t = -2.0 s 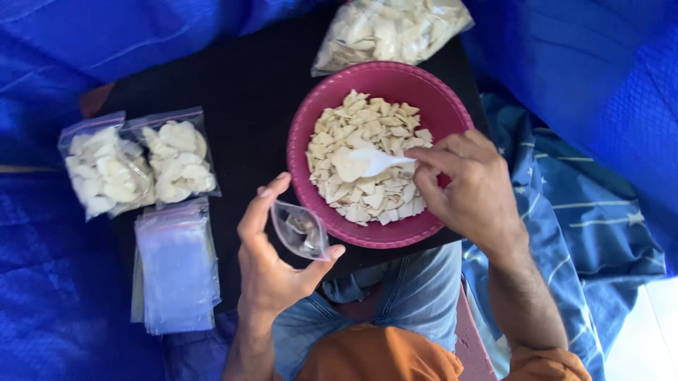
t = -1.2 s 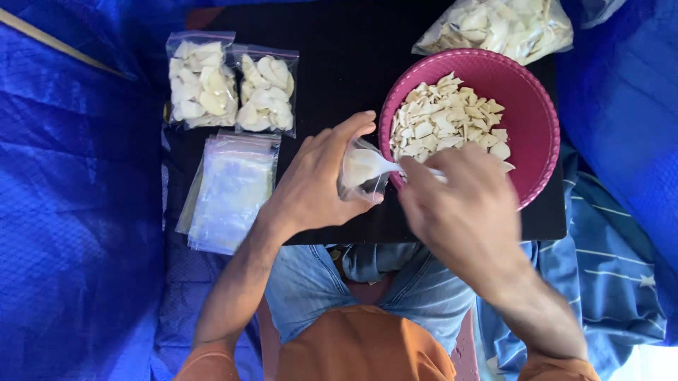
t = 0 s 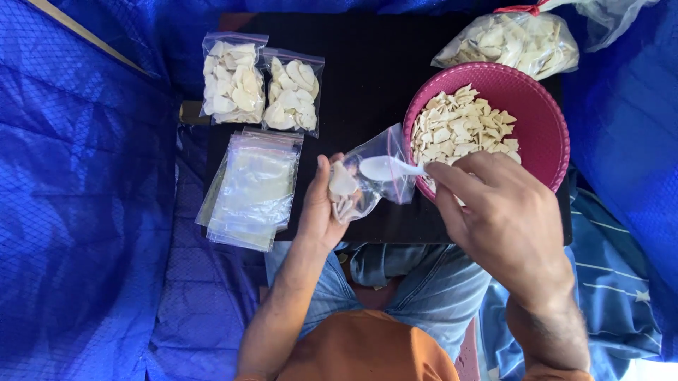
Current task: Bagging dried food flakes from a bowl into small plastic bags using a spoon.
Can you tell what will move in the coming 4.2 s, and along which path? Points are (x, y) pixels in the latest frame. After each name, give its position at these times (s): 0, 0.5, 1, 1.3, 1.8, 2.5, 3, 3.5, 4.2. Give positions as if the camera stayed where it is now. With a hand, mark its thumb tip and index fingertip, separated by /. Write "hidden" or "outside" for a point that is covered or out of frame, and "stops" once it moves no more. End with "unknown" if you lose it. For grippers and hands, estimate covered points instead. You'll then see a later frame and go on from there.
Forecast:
white plastic spoon: (407, 168) (406, 168) (475, 143) (521, 149) (499, 167) (490, 164) (496, 165) (447, 178) (429, 183)
small clear zip bag, partly filled with flakes: (370, 175) (385, 165) (377, 152) (356, 137) (382, 163) (390, 168) (394, 176) (405, 186) (409, 194)
left hand: (320, 165)/(341, 162) (348, 163)/(370, 143) (346, 163)/(356, 142) (333, 154)/(343, 132) (342, 169)/(344, 139) (350, 179)/(354, 152) (354, 180)/(359, 154) (369, 202)/(373, 163) (373, 198)/(380, 171)
right hand: (445, 182)/(434, 170) (439, 178)/(429, 164) (522, 164)/(516, 143) (558, 161)/(552, 146) (532, 177)/(527, 166) (525, 177)/(520, 161) (532, 178)/(530, 161) (482, 194)/(473, 178) (472, 200)/(463, 182)

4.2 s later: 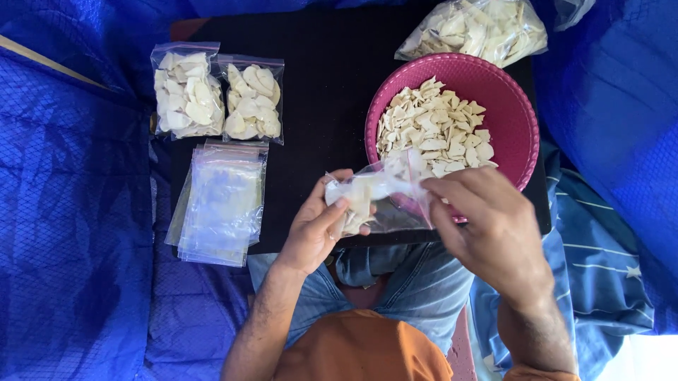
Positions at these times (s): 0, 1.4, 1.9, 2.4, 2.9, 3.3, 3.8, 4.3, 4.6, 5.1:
white plastic spoon: (394, 187) (389, 196) (398, 209) (387, 213) (399, 216) (399, 219) (429, 209) (413, 216) (406, 215) (408, 214)
small clear zip bag, partly filled with flakes: (381, 196) (376, 201) (378, 203) (370, 210) (380, 212) (383, 214) (390, 210) (388, 218) stops
left hand: (344, 204)/(351, 174) (335, 214)/(357, 183) (333, 206)/(345, 189) (319, 200)/(329, 193) (356, 228)/(351, 189) (339, 213)/(353, 185) (346, 222)/(367, 197) (348, 227)/(367, 198) (349, 228)/(365, 194) (328, 210)/(369, 197)
right hand: (439, 201)/(427, 183) (427, 212)/(419, 194) (435, 222)/(426, 207) (420, 226)/(413, 211) (422, 233)/(417, 212) (425, 235)/(417, 219) (470, 231)/(459, 217) (450, 236)/(440, 217) (439, 237)/(429, 218) (444, 239)/(435, 224)

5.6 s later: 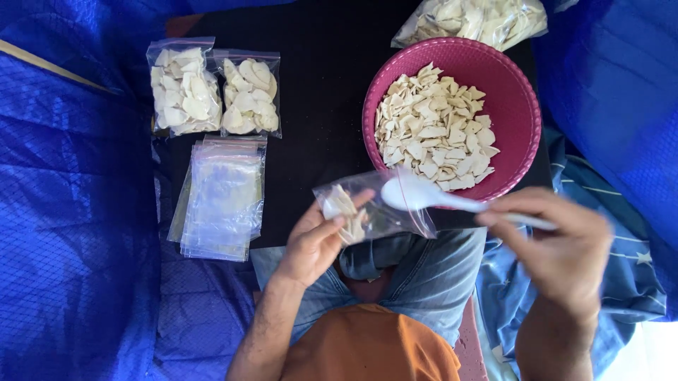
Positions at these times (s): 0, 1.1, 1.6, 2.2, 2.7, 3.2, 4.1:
white plastic spoon: (461, 203) (474, 120) (461, 130) (438, 144) (438, 146) (452, 163) (412, 210)
small clear zip bag, partly filled with flakes: (374, 206) (356, 180) (341, 178) (338, 171) (333, 169) (341, 176) (365, 200)
left hand: (340, 224)/(347, 192) (337, 212)/(306, 154) (344, 220)/(311, 164) (335, 213)/(308, 163) (336, 206)/(309, 161) (337, 213)/(317, 163) (325, 198)/(316, 156)
right hand: (483, 225)/(493, 209) (493, 119)/(485, 113) (484, 127)/(473, 120) (459, 143)/(449, 135) (464, 144)/(452, 136) (486, 166)/(473, 153) (433, 218)/(418, 208)

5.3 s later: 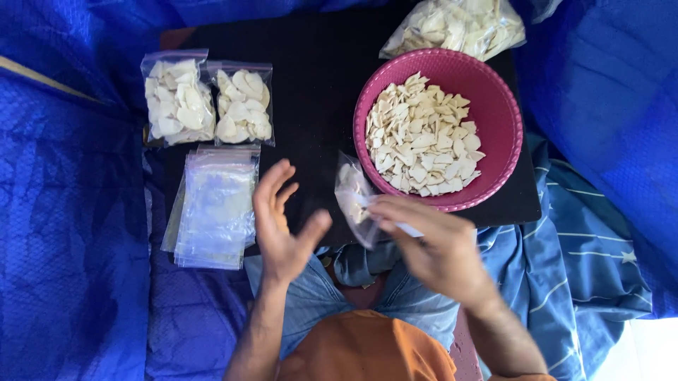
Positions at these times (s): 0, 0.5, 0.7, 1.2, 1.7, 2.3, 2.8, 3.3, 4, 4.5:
white plastic spoon: (379, 213) (356, 208) (386, 204) (476, 173) (503, 118) (470, 145) (440, 155) (448, 153) (385, 207) (375, 207)
small clear zip bag, partly filled with flakes: (357, 201) (329, 182) (342, 185) (329, 182) (336, 177) (337, 176) (339, 173) (339, 179) (351, 196) (356, 209)
left hand: (329, 213)/(279, 167) (354, 212)/(357, 193) (328, 197)/(344, 197) (327, 208)/(323, 170) (341, 205)/(331, 166) (343, 205)/(329, 168) (346, 204)/(338, 167) (347, 206)/(339, 168) (367, 225)/(366, 185) (359, 256)/(346, 234)
right hand: (384, 222)/(372, 208) (362, 220)/(348, 207) (399, 221)/(388, 209) (481, 174)/(477, 167) (511, 117)/(512, 114) (483, 150)/(482, 141) (456, 158)/(448, 153) (474, 156)/(463, 147) (391, 217)/(394, 201) (383, 218)/(386, 204)

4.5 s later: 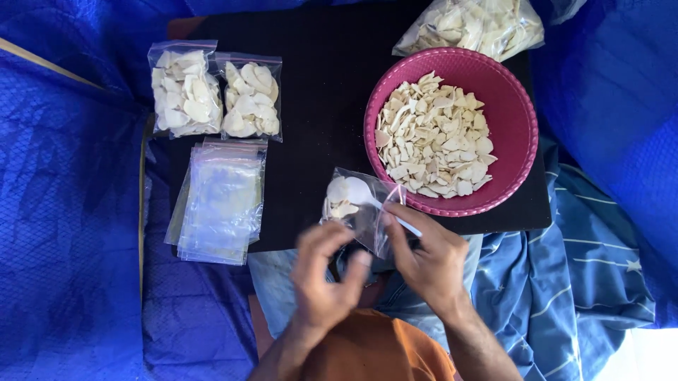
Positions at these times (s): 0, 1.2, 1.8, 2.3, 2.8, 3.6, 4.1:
white plastic spoon: (381, 207) (422, 239) (426, 239) (437, 231) (414, 234) (411, 248) (431, 231)
small clear zip bag, partly filled with flakes: (362, 210) (383, 229) (386, 229) (386, 231) (381, 233) (382, 238) (388, 237)
left hand: (363, 257)/(351, 234) (340, 238)/(337, 190) (340, 238)/(354, 199) (343, 240)/(356, 201) (341, 226)/(357, 203) (345, 224)/(354, 197) (342, 223)/(359, 197)
right hand: (389, 219)/(392, 205) (447, 240)/(441, 234) (449, 246)/(444, 237) (464, 242)/(458, 229) (433, 249)/(430, 234) (436, 255)/(426, 243) (450, 246)/(451, 231)

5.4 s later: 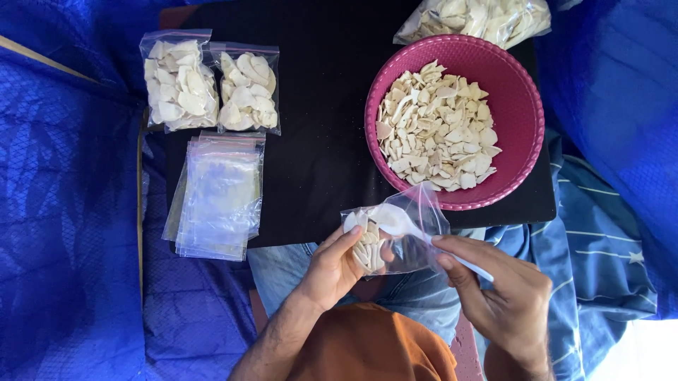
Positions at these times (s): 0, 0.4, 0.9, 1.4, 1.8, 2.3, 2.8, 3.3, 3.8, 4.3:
white plastic spoon: (429, 240) (433, 241) (430, 241) (439, 236) (417, 232) (378, 194) (402, 210) (500, 167) (508, 174) (485, 178)
small clear zip bag, partly filled with flakes: (395, 233) (394, 233) (394, 236) (394, 232) (385, 231) (350, 194) (357, 200) (347, 182) (340, 187) (347, 188)
left hand: (356, 231)/(378, 222) (353, 228)/(377, 219) (359, 233)/(374, 212) (344, 221)/(375, 209) (350, 234)/(372, 219) (315, 192)/(273, 156) (380, 232)/(352, 142) (386, 210)/(343, 136) (383, 216)/(352, 194) (367, 228)/(366, 202)
right hand: (441, 259)/(445, 243) (451, 267)/(448, 254) (446, 262)/(442, 248) (456, 255)/(454, 245) (434, 252)/(431, 236) (398, 208)/(390, 203) (413, 243)/(414, 215) (507, 170)/(509, 162) (518, 190)/(522, 177) (497, 193)/(496, 181)

